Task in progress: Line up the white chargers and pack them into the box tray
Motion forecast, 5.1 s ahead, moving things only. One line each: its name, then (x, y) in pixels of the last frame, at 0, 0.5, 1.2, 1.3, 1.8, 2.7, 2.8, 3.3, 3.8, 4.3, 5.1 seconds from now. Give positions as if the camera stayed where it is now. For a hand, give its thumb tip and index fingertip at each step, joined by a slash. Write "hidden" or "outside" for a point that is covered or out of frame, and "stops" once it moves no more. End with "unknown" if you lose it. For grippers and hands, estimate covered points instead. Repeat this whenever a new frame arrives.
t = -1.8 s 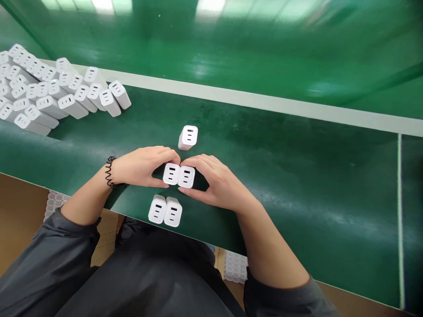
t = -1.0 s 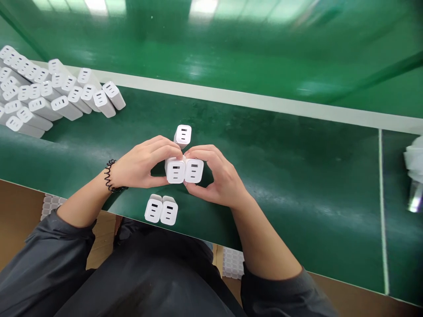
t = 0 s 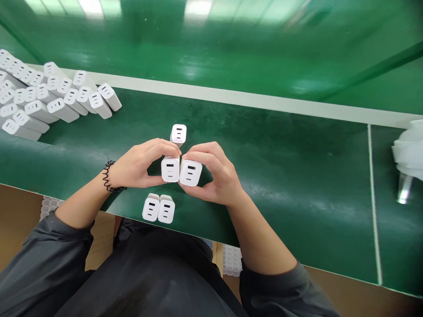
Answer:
white charger: (171, 169) (171, 170) (171, 168) (171, 169) (170, 168) (165, 153) (163, 144) (161, 131) (134, 115) (112, 114) (112, 114)
white charger: (190, 173) (190, 170) (189, 170) (189, 170) (188, 171) (187, 167) (189, 174) (181, 207) (181, 207) (181, 207) (178, 214)
white charger: (178, 135) (178, 135) (178, 135) (178, 135) (178, 135) (178, 135) (178, 135) (178, 135) (146, 116) (125, 112) (125, 112)
left hand: (174, 178)/(179, 160) (175, 179)/(179, 161) (174, 178)/(178, 161) (174, 178)/(178, 161) (172, 177)/(178, 160) (167, 161)/(171, 144) (165, 155)/(166, 137) (170, 149)/(168, 109) (160, 125)/(158, 102) (158, 235)/(158, 191) (188, 237)/(185, 199)
right hand: (181, 176)/(182, 160) (180, 177)/(181, 160) (180, 177)/(179, 159) (180, 177)/(180, 159) (179, 175)/(181, 160) (180, 176)/(180, 156) (183, 186)/(181, 166) (185, 233)/(166, 185) (185, 224)/(167, 183) (187, 219)/(171, 190) (184, 209)/(176, 187)

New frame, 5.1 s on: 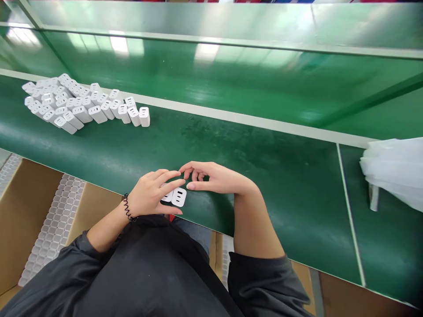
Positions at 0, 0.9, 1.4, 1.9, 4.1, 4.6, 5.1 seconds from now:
white charger: (178, 197) (165, 160) (157, 172) (156, 165) (82, 238) (103, 228) (108, 221)
white charger: (167, 195) (166, 173) (161, 179) (158, 176) (75, 241) (95, 231) (102, 226)
left hand: (185, 214)/(185, 183) (146, 158)/(161, 161) (167, 186)/(161, 165) (169, 193)/(160, 165) (76, 238)/(75, 245) (95, 229)/(94, 232) (100, 225)/(100, 231)

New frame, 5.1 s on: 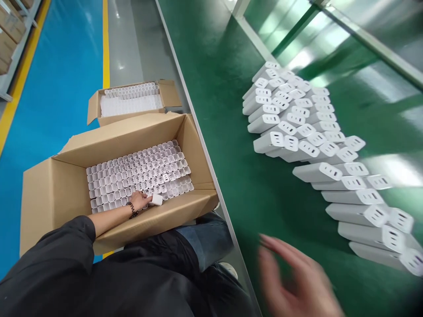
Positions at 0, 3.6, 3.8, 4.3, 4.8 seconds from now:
left hand: (151, 197)/(146, 198) (243, 185)/(241, 181) unknown
right hand: (229, 233)/(225, 218) (292, 298)/(277, 286) (412, 302)/(385, 285) (422, 315)/(398, 292) outside

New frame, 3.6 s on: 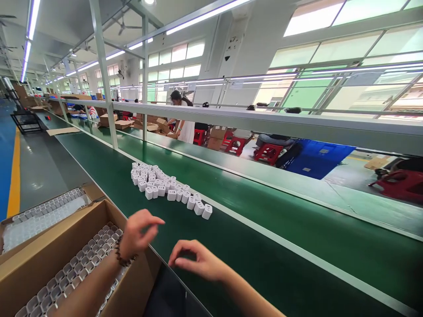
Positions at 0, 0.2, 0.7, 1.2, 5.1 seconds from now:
right hand: (174, 262)/(172, 265) (219, 232)/(216, 233) (235, 237)/(230, 234) (219, 208)/(214, 206) unknown

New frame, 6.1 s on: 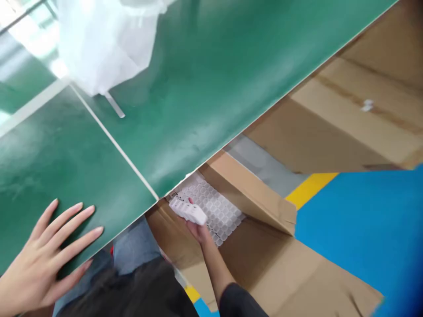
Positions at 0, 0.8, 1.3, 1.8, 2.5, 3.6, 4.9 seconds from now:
white charger: (175, 203) outside hidden hidden hidden hidden outside
white charger: (180, 207) outside outside outside outside outside outside
white charger: (186, 210) outside outside outside outside outside outside
pair of white chargers: (197, 215) outside outside outside outside outside outside
left hand: (83, 253)/(100, 230) outside outside outside outside outside outside
right hand: (192, 207)/(178, 200) outside outside outside outside outside outside

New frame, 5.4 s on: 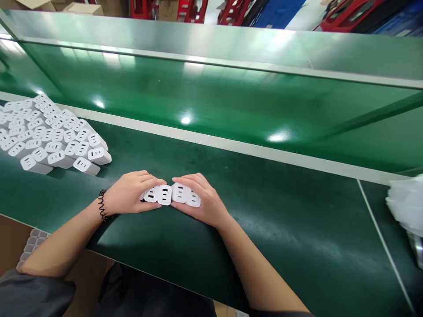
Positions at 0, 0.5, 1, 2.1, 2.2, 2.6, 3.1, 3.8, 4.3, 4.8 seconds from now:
white charger: (142, 195) (147, 203) (144, 198) (154, 211) (153, 210) (151, 208) (150, 201) (149, 200) (147, 203) hidden
white charger: (151, 194) (157, 202) (157, 201) (154, 197) (153, 195) (160, 198) (162, 197) (162, 202) (161, 205) (158, 207)
white charger: (165, 195) (171, 204) (170, 205) (174, 197) (174, 197) (176, 195) (176, 196) (176, 205) (175, 207) (172, 207)
pair of white chargers: (186, 195) (211, 173) stops
left hand: (161, 202)/(165, 186) (165, 219)/(172, 190) (154, 221)/(157, 186) (153, 223)/(165, 197) (155, 223)/(162, 191) (145, 214)/(169, 195) (155, 212)/(175, 180) (152, 210)/(173, 182) (156, 215)/(174, 184) (174, 229)/(177, 184)
right hand: (174, 198)/(174, 178) (184, 192)/(197, 166) (161, 215)/(166, 193) (169, 204)/(168, 187) (169, 203)/(168, 186) (172, 202)/(167, 186) (171, 204)/(166, 186) (169, 212)/(163, 191) (167, 214)/(162, 195) (176, 204)/(175, 191)

